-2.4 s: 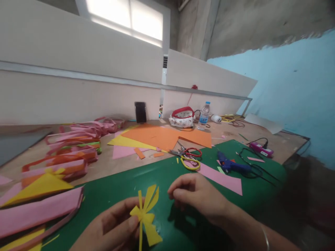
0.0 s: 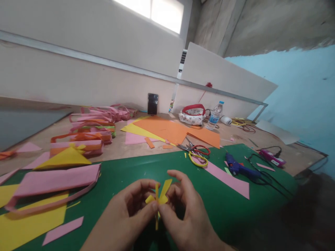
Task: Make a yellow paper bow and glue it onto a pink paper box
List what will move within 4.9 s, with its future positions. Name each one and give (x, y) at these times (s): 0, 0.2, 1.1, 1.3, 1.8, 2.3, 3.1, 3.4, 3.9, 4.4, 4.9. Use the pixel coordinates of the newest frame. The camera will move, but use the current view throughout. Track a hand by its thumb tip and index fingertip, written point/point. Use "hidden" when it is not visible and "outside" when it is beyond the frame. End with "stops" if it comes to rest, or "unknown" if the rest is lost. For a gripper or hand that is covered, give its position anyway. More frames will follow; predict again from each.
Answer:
yellow paper bow: (159, 201) (160, 201) (160, 196) (161, 198) (158, 201) (158, 204) (160, 203) (156, 201) (159, 199) (161, 198) (152, 191)
left hand: (163, 199)/(159, 189) (166, 202)/(163, 192) (162, 193)/(158, 192) (161, 193)/(157, 191) (164, 198)/(160, 201) (160, 194)/(158, 193) (164, 202)/(163, 208) (160, 196)/(159, 207) (164, 192)/(160, 208) (163, 191)/(168, 203) (156, 187)/(156, 197)
right hand: (159, 209)/(166, 177) (162, 205)/(165, 178) (176, 198)/(175, 178) (182, 196)/(179, 180) (166, 197)/(157, 204) (162, 206)/(155, 213) (168, 208)/(156, 212) (159, 205)/(155, 200) (166, 205)/(171, 177) (168, 194)/(166, 179) (161, 207)/(155, 210)

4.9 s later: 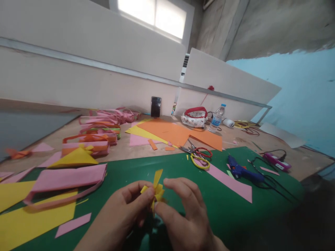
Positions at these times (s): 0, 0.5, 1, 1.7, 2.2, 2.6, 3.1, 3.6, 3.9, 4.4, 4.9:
yellow paper bow: (156, 190) (158, 189) (157, 190) (158, 195) (159, 197) (158, 198) (158, 196) (157, 199) (153, 203) stops
left hand: (160, 187)/(159, 197) (159, 187)/(157, 192) (159, 189)/(159, 197) (161, 194)/(159, 199) (163, 194)/(159, 202) (162, 195)/(157, 205) (162, 192)/(158, 203) (161, 198)/(162, 206) (158, 200)/(165, 199) (160, 197)/(160, 187) (161, 197)/(160, 188)
right hand: (164, 205)/(158, 208) (161, 198)/(152, 201) (167, 197)/(157, 205) (169, 199)/(160, 208) (170, 199)/(160, 208) (166, 201)/(157, 209) (166, 204)/(155, 206) (160, 205)/(154, 213) (157, 203)/(156, 210) (160, 193)/(159, 199) (162, 194)/(158, 197)

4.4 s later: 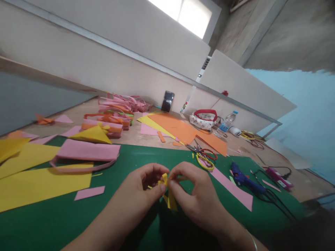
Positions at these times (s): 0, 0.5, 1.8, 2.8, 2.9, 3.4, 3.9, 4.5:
yellow paper bow: (167, 188) (166, 189) (169, 193) (173, 197) (173, 196) (172, 197) (168, 197) (166, 185)
left hand: (171, 184)/(170, 176) (172, 184)/(170, 177) (172, 185)/(168, 189) (180, 187)/(170, 191) (180, 190)/(171, 192) (172, 186)/(168, 190) (174, 185)/(168, 189) (168, 180)/(159, 169)
right hand: (172, 181)/(170, 186) (172, 182)/(169, 184) (174, 187)/(174, 188) (175, 189)/(176, 187) (174, 189)/(175, 186) (172, 189)/(172, 185) (168, 190)/(173, 186) (172, 185)/(172, 185)

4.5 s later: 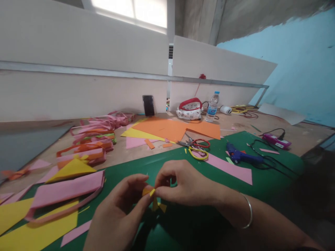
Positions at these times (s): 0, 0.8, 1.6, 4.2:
yellow paper bow: (153, 196) (154, 197) (156, 189) (152, 193)
left hand: (153, 191)/(145, 181) (156, 192)/(150, 184) (150, 182)/(149, 181) unknown

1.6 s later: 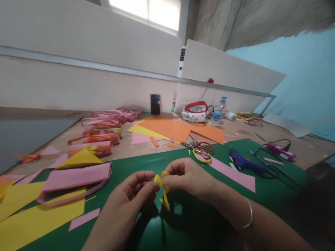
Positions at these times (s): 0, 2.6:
right hand: (161, 185)/(166, 185) (161, 192)/(163, 190)

